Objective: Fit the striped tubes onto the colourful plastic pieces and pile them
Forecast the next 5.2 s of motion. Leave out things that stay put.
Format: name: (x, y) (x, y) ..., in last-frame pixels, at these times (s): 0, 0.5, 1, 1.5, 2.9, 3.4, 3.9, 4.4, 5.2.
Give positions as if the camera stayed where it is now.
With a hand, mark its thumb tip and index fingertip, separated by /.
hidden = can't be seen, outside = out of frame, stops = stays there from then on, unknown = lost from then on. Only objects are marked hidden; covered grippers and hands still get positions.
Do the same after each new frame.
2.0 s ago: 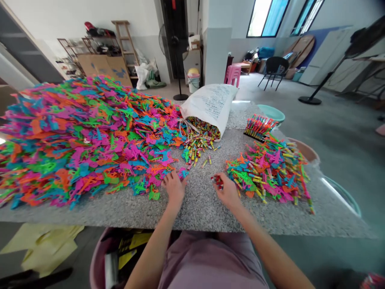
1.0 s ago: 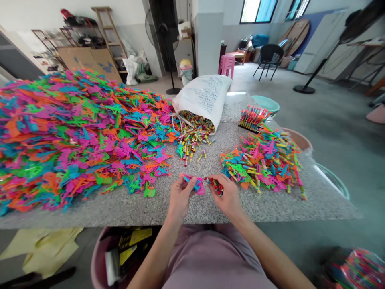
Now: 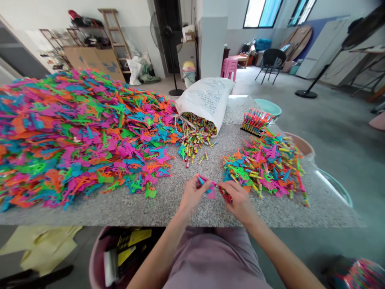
bunch of striped tubes: (226, 195) (232, 179) (212, 178) (222, 186) (227, 187) (232, 186) (271, 162) (212, 182) (226, 189)
pink and orange plastic toy gun: hidden (142, 170) (192, 180) (202, 182) (204, 178) (211, 179) (259, 147) hidden hidden
pink and blue plastic toy gun: hidden hidden hidden hidden hidden hidden (166, 161) (174, 173) (203, 185)
left hand: (210, 181)/(207, 180) (157, 170)/(152, 166) (198, 183)/(198, 181) (209, 190)/(210, 179) (213, 182)/(212, 181) (214, 177)/(215, 179) (184, 177)/(181, 165) (173, 169)/(177, 167) (207, 183)/(203, 182)
right hand: (231, 194)/(221, 182) (228, 178)/(227, 171) (203, 177)/(202, 174) (213, 189)/(210, 184) (221, 183)/(217, 179) (225, 181)/(220, 177) (266, 161)/(265, 156) (202, 181)/(204, 181) (216, 185)/(213, 181)

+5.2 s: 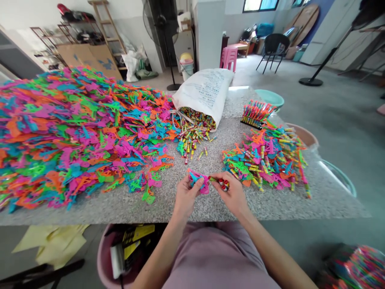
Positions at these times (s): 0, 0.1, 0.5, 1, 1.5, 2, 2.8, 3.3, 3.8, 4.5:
bunch of striped tubes: (223, 185) (223, 185) (223, 188) (260, 162) (219, 179) (215, 173) (224, 188) (229, 185) (253, 166) (216, 185)
pink and blue plastic toy gun: (200, 181) (201, 182) (202, 183) (240, 153) hidden hidden hidden hidden hidden hidden
pink and green plastic toy gun: hidden hidden hidden hidden (155, 183) (195, 184) (202, 186) (210, 180) hidden hidden
orange and green plastic toy gun: hidden hidden hidden hidden (169, 175) (169, 175) (169, 175) (169, 175) (171, 177) (193, 181)
left hand: (204, 180)/(200, 179) (204, 180)/(201, 180) (207, 181)/(202, 181) (193, 180)/(184, 168) (162, 180)/(162, 175) (194, 187)/(191, 183) (202, 182)/(201, 179) (202, 180)/(198, 172) (180, 180)/(171, 174) (197, 180)/(196, 177)
right hand: (214, 181)/(211, 178) (214, 182)/(210, 179) (216, 185)/(211, 183) (252, 159)/(250, 157) (213, 177)/(216, 175) (203, 174)/(202, 171) (215, 186)/(208, 180) (228, 178)/(221, 172) (240, 163)/(241, 160) (207, 184)/(203, 180)

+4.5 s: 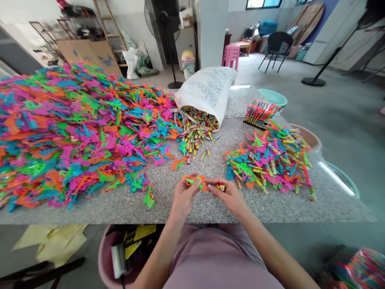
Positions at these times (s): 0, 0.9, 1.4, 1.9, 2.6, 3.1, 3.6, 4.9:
bunch of striped tubes: (221, 187) (227, 192) (268, 163) (222, 171) (224, 179) (228, 182) (253, 169) (217, 189)
orange and green plastic toy gun: (197, 183) (204, 189) (252, 146) hidden hidden hidden hidden hidden
orange and green plastic toy gun: (179, 163) (179, 163) (179, 163) (179, 163) (200, 179) (206, 180) (237, 159) hidden
green and orange plastic toy gun: (149, 197) (149, 197) (149, 197) (149, 197) (149, 197) (149, 197) (149, 197) (198, 183)
left hand: (201, 182)/(200, 178) (211, 186)/(208, 188) (190, 181)/(180, 172) (182, 171)/(178, 162) (205, 177)/(201, 174) (211, 179)/(208, 178) (198, 183)/(188, 172) (198, 183)/(199, 179)
right hand: (211, 186)/(207, 182) (220, 189)/(211, 183) (265, 161)/(260, 153) (212, 173)/(210, 170) (214, 177)/(210, 171) (220, 180)/(215, 171) (254, 166)/(247, 155) (205, 190)/(205, 186)

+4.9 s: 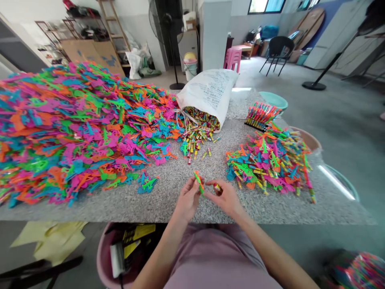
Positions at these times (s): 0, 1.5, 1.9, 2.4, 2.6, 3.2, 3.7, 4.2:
bunch of striped tubes: (218, 189) (229, 194) (231, 193) (232, 190) (232, 198) (235, 198) (230, 187) (227, 191)
green and orange plastic toy gun: (199, 182) (211, 187) (214, 191) (215, 191) (217, 186) (218, 188) (210, 186) (210, 188)
left hand: (199, 182)/(200, 179) (214, 188)/(209, 176) (211, 187)/(211, 180) (212, 186)/(213, 183) (211, 185)/(205, 176) (217, 186)/(213, 180) (212, 185)/(209, 184) (213, 187)/(208, 190)
right hand: (206, 190)/(206, 185) (217, 189)/(215, 194) (220, 188)/(218, 197) (219, 187)/(223, 198) (220, 191)/(219, 197) (224, 192)/(220, 199) (226, 188)/(220, 186) (223, 191)/(218, 183)

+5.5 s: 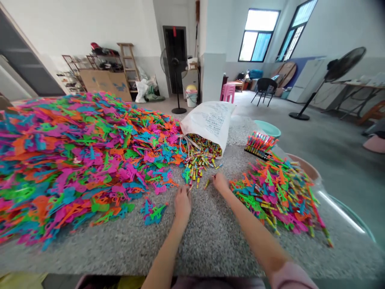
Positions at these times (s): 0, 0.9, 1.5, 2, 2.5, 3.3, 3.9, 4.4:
bunch of striped tubes: hidden (197, 181) (217, 165) (213, 163) (213, 191) (202, 194) (215, 195) (207, 183)
left hand: (190, 191)/(190, 190) (190, 179)/(193, 178) (192, 188)/(191, 185) (193, 185)/(191, 183) (204, 192)/(203, 185) (194, 186)/(197, 186) (204, 175)/(206, 173) (195, 186)/(199, 185)

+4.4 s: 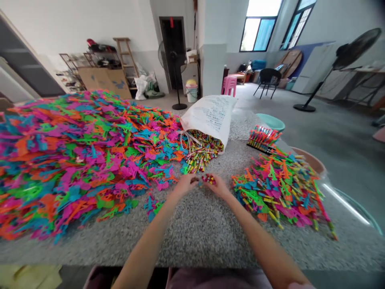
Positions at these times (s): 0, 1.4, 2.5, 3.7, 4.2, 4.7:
bunch of striped tubes: (209, 179) (236, 221) (246, 196) (234, 215) (232, 215) (275, 184)
blue and green plastic toy gun: (156, 210) (208, 211) hidden hidden hidden hidden
pink and blue plastic toy gun: (150, 205) (150, 205) (158, 203) (204, 213) (206, 212) (257, 181)
left hand: (197, 182)/(201, 181) (216, 212)/(212, 210) (161, 206)/(152, 206) (210, 214)/(202, 211) (211, 212)/(205, 208) (196, 175)/(187, 171)
right hand: (206, 183)/(207, 179) (225, 220)/(223, 216) (239, 199)/(241, 189) (222, 215)/(228, 214) (221, 216)/(227, 217) (268, 184)/(270, 182)

